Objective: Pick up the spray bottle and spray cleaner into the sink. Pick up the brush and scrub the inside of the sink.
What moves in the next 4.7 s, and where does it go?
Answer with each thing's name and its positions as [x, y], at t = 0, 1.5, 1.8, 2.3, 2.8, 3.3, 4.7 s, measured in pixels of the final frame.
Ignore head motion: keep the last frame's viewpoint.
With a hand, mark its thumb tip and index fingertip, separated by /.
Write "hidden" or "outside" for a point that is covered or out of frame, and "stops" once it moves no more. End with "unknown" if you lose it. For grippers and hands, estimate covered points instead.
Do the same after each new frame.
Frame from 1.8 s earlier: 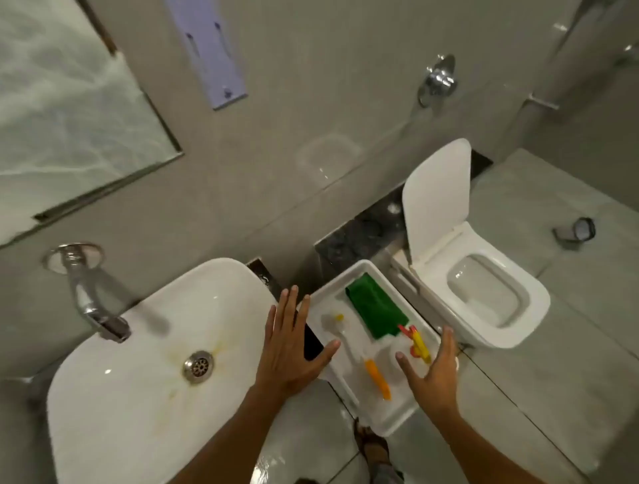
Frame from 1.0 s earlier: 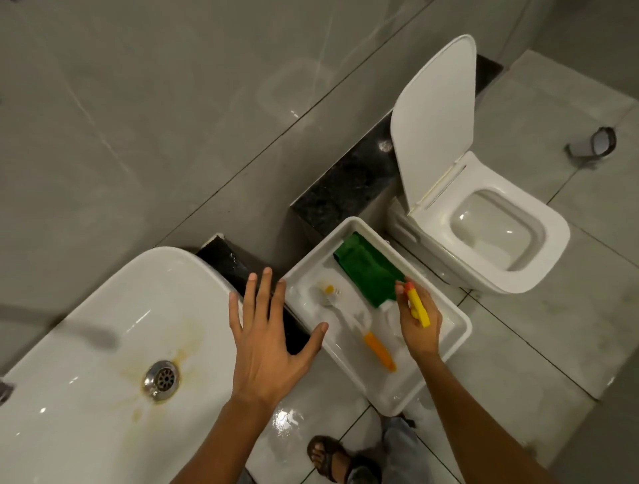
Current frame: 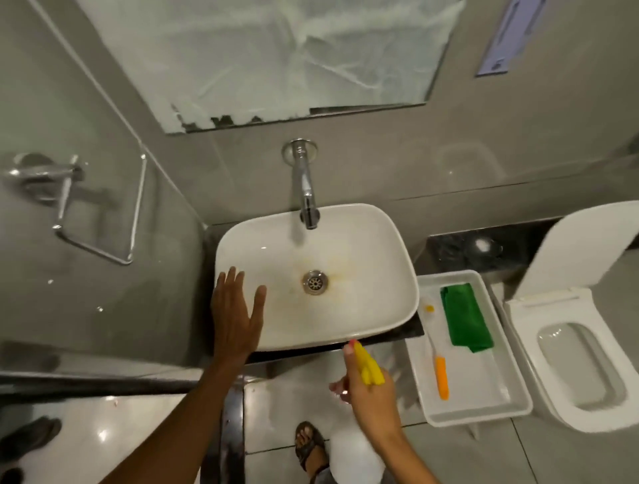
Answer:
clear spray bottle with yellow trigger head: [359, 414] [329, 432] [330, 403] [472, 393] [506, 360] [497, 361] [488, 377]
scrub brush with orange handle: [435, 352] [435, 352] [435, 352] [435, 352] [435, 352] [435, 352] [473, 323]
left hand: [262, 288]/[242, 273] [258, 292]/[242, 283] [260, 293]/[238, 278] [355, 304]/[331, 274] [455, 319]/[445, 281] [451, 313]/[441, 280] [456, 305]/[438, 267]
right hand: [350, 345]/[337, 357] [316, 345]/[306, 358] [327, 321]/[319, 326] [486, 334]/[494, 334] [506, 326]/[503, 330] [497, 340]/[494, 340] [479, 330]/[466, 339]

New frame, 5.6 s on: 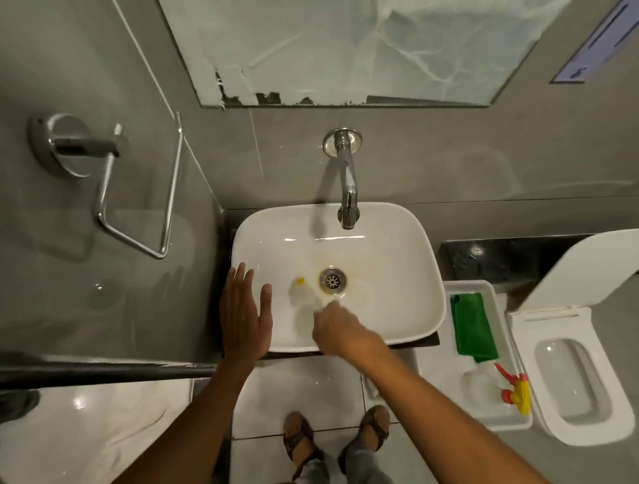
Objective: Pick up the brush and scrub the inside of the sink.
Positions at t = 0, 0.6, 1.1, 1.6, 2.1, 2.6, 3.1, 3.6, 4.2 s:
scrub brush with orange handle: [321, 309] [316, 275] [294, 308] [345, 335] [375, 315] [329, 307] [392, 276] [283, 292] [360, 334]
right hand: [323, 321]/[328, 319] [319, 287]/[325, 288] [297, 312]/[303, 315] [346, 344]/[349, 342] [381, 321]/[384, 324] [330, 307]/[337, 313] [392, 289]/[401, 285] [290, 302]/[286, 317] [374, 349]/[368, 361]

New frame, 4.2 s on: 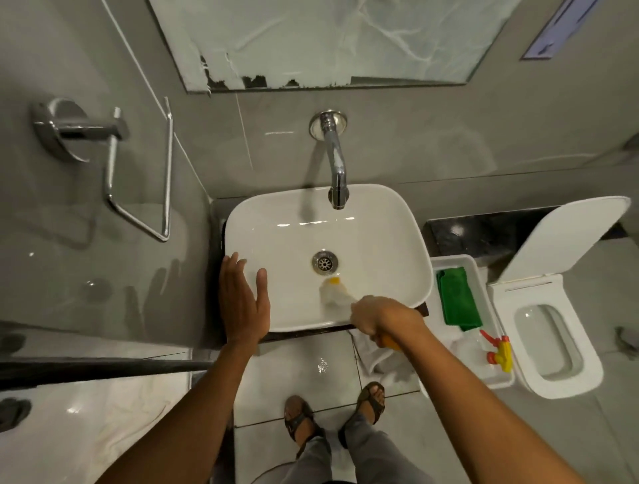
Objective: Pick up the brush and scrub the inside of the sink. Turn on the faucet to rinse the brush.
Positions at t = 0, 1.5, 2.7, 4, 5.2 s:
scrub brush with orange handle: [355, 309] [360, 273] [359, 290] [360, 289] [378, 272]
left hand: [262, 270]/[245, 261] [346, 198]/[334, 203] [345, 196]/[342, 191] [350, 194]/[339, 192] [359, 197]/[325, 201]
right hand: [369, 321]/[365, 333] [354, 291]/[367, 292] [347, 315]/[365, 314] [362, 283]/[366, 305] [384, 280]/[382, 295]

